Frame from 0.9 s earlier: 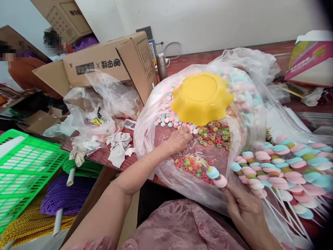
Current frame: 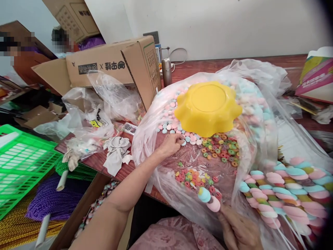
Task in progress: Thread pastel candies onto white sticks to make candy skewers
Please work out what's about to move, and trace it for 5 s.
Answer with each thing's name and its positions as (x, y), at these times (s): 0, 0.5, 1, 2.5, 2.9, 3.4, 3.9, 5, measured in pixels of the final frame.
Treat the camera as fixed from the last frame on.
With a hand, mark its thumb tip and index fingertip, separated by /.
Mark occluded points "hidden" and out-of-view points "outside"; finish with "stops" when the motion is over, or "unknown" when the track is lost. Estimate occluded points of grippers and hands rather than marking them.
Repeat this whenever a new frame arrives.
short candy skewer with pink and blue candies: (210, 200) (209, 199) (214, 197) (200, 197) (194, 194) (205, 193) (211, 200) hidden
round blue candy: hidden hidden (183, 163) (185, 181) (184, 173) (191, 173) (196, 182) hidden
left hand: (184, 142)/(185, 143) (184, 150)/(189, 150) (187, 164)/(186, 158) (186, 185)/(189, 183) (185, 179)/(182, 173) (184, 179)/(186, 167) (193, 185)/(201, 178) (171, 182)/(178, 181)
right hand: (223, 214)/(212, 206) (221, 211)/(210, 205) (224, 212)/(215, 208) (214, 215)/(208, 218) (202, 210)/(195, 210) (214, 210)/(206, 210) (223, 218)/(211, 219) unknown

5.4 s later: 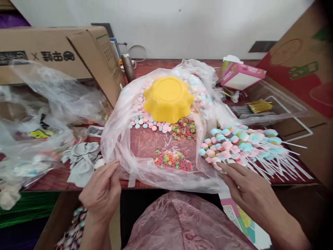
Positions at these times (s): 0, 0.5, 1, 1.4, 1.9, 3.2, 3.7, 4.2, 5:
large translucent plastic bag of candies: (162, 128) (162, 128) (168, 130) (173, 121) (173, 118) (172, 117) (172, 117) (171, 119) hidden
left hand: (122, 170)/(124, 164) (119, 161)/(97, 147) (134, 151)/(120, 136) (157, 104)/(141, 90) (167, 156)/(180, 142) (183, 150)/(177, 152) (184, 144)/(183, 141) (156, 112)/(160, 106) unknown
right hand: (224, 175)/(217, 164) (196, 191)/(189, 184) (181, 192)/(175, 189) (184, 178)/(179, 166) (208, 167)/(198, 156) (191, 165)/(184, 159) (191, 162)/(186, 155) (193, 155)/(192, 146) (209, 134)/(204, 115)

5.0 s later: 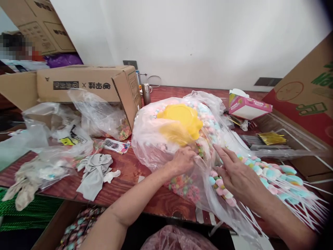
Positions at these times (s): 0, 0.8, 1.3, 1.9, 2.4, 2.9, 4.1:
yellow scalloped plastic bowl: (180, 123) (184, 116) (185, 120) (186, 125) (188, 128) stops
right hand: (217, 162)/(211, 143) (203, 102)/(203, 101) unknown

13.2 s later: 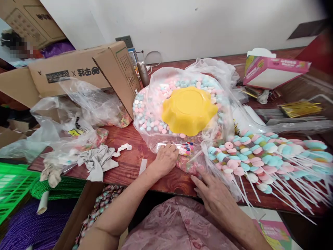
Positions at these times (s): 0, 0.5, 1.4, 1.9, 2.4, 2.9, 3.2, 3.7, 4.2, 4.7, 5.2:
single printed clear wrapper: hidden hidden hidden hidden hidden (180, 157) (187, 163) (195, 167) (197, 174) (193, 186) (190, 174)
pastel candy skewer: hidden hidden hidden hidden (223, 154) (208, 153) (222, 159) (216, 163) (220, 172) (210, 183) (208, 174)
left hand: (176, 155)/(177, 155) (177, 149)/(178, 154) (177, 151)/(179, 156) (177, 150)/(177, 156) (173, 154)/(174, 156) (177, 154)/(174, 156) (181, 158)/(179, 159) (185, 163)/(186, 165) (186, 172)/(187, 173) (204, 207)/(210, 197) (207, 195)/(202, 178)
right hand: (205, 186)/(194, 177) (316, 186)/(294, 170) (303, 172)/(304, 162) unknown

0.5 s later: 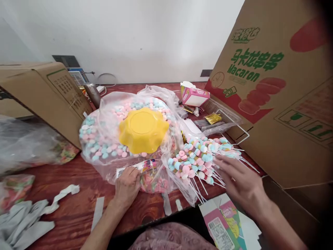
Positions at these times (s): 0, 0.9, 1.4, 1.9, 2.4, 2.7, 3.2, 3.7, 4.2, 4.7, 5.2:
single printed clear wrapper: hidden hidden hidden hidden (139, 182) (146, 186) (152, 188) (154, 195) (151, 210) (147, 199) (149, 203)
pastel candy skewer: hidden hidden hidden (171, 167) (160, 170) (170, 172) (164, 178) (169, 185) (161, 202) (161, 191) (154, 198)
left hand: (136, 173)/(139, 178) (137, 175)/(139, 180) (136, 175)/(137, 181) (133, 180)/(134, 182) (135, 180)/(132, 183) (140, 183)/(137, 185) (142, 188)/(145, 189) (142, 198)/(146, 198) (162, 230)/(167, 214) (162, 215)/(158, 198) (167, 228)/(166, 205)
right hand: (219, 171)/(209, 164) (216, 162)/(216, 155) unknown

